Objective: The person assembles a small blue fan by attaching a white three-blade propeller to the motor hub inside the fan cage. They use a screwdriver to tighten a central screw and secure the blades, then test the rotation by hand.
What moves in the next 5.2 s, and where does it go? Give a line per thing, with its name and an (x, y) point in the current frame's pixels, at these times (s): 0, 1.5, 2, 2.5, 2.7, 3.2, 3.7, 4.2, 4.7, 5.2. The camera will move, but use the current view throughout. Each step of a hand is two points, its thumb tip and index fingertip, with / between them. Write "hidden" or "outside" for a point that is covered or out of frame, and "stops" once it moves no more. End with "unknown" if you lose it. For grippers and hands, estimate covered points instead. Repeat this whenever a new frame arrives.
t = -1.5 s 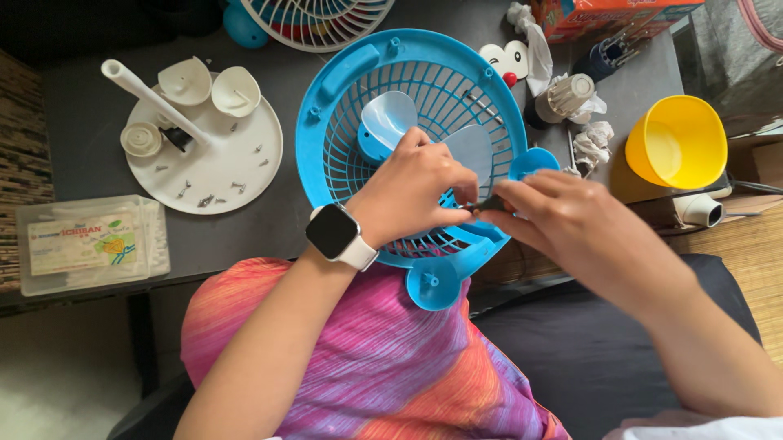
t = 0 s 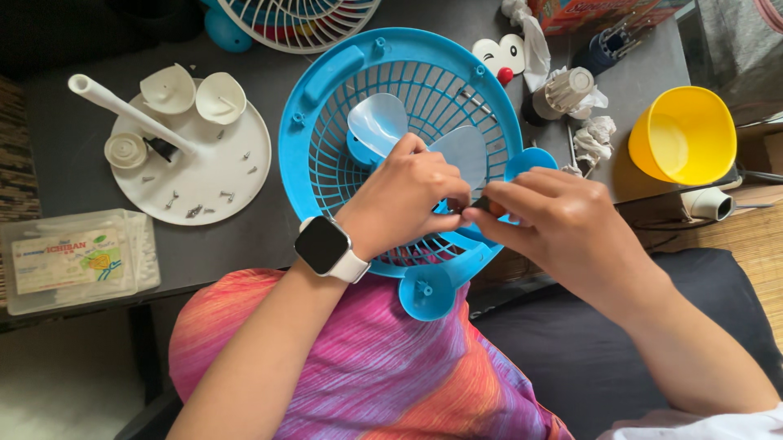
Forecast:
black and orange screwdriver: (487, 205) (469, 219) (473, 219) (466, 216) (470, 208) (476, 216) (464, 215) (467, 215) (470, 215) (461, 216)
right hand: (475, 224)/(485, 200) (472, 220)/(508, 213) (482, 212)/(519, 219) (472, 214)/(510, 216) (471, 243)/(473, 203) (476, 220)/(504, 210) (463, 215)/(496, 215) (499, 237)/(466, 196) (475, 192)/(509, 220) (507, 243)/(466, 200)

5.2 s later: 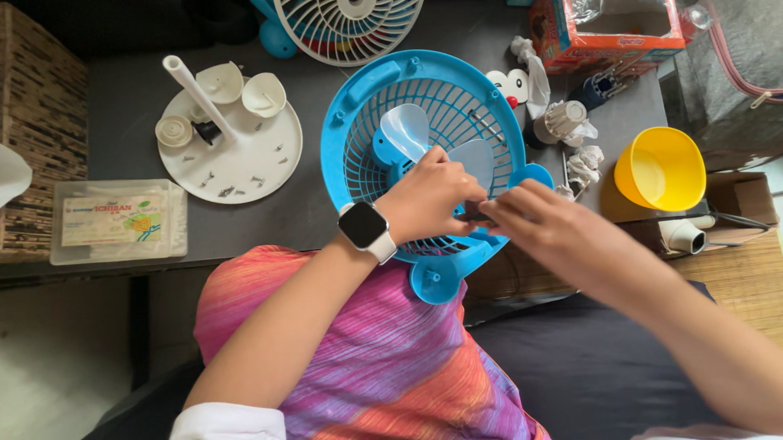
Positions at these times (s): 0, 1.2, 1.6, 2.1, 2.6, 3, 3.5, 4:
black and orange screwdriver: (480, 215) (480, 219) (484, 224) (500, 206) (553, 68) (438, 74) (436, 89) (432, 94)
left hand: (474, 230)/(475, 211) (476, 231)/(470, 218) (471, 236)/(468, 217) (451, 173)/(453, 157) (408, 127)/(412, 119) (395, 143)/(398, 144) (399, 153)/(395, 143) (402, 154)/(397, 136)
right hand: (518, 241)/(484, 202) (483, 218)/(509, 219) (492, 246)/(490, 211) (523, 215)/(530, 182) (571, 72)/(586, 32) (452, 90)/(440, 53) (447, 108)/(430, 68) (446, 113)/(426, 73)

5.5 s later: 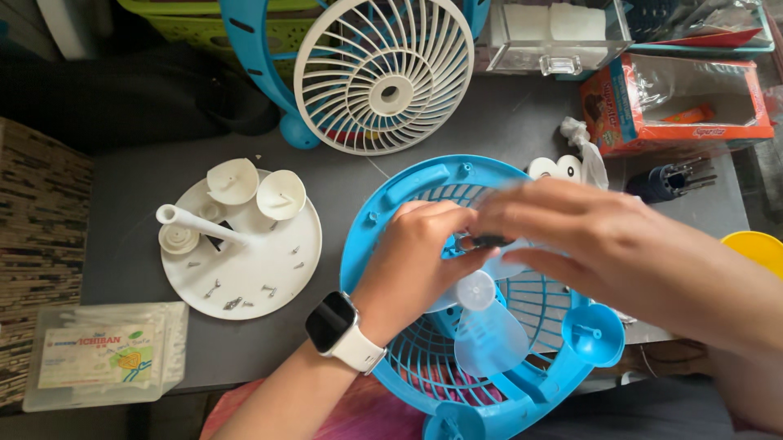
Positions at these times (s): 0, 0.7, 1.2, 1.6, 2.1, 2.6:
left hand: (492, 256)/(486, 231) (474, 256)/(471, 211) (467, 252)/(468, 222) (479, 253)/(481, 229) (489, 253)/(484, 228) (497, 260)/(493, 230)
right hand: (512, 265)/(494, 221) (510, 265)/(485, 226) (452, 225)/(506, 229) (509, 268)/(497, 231) (497, 262)/(487, 217) (494, 220)/(537, 233)

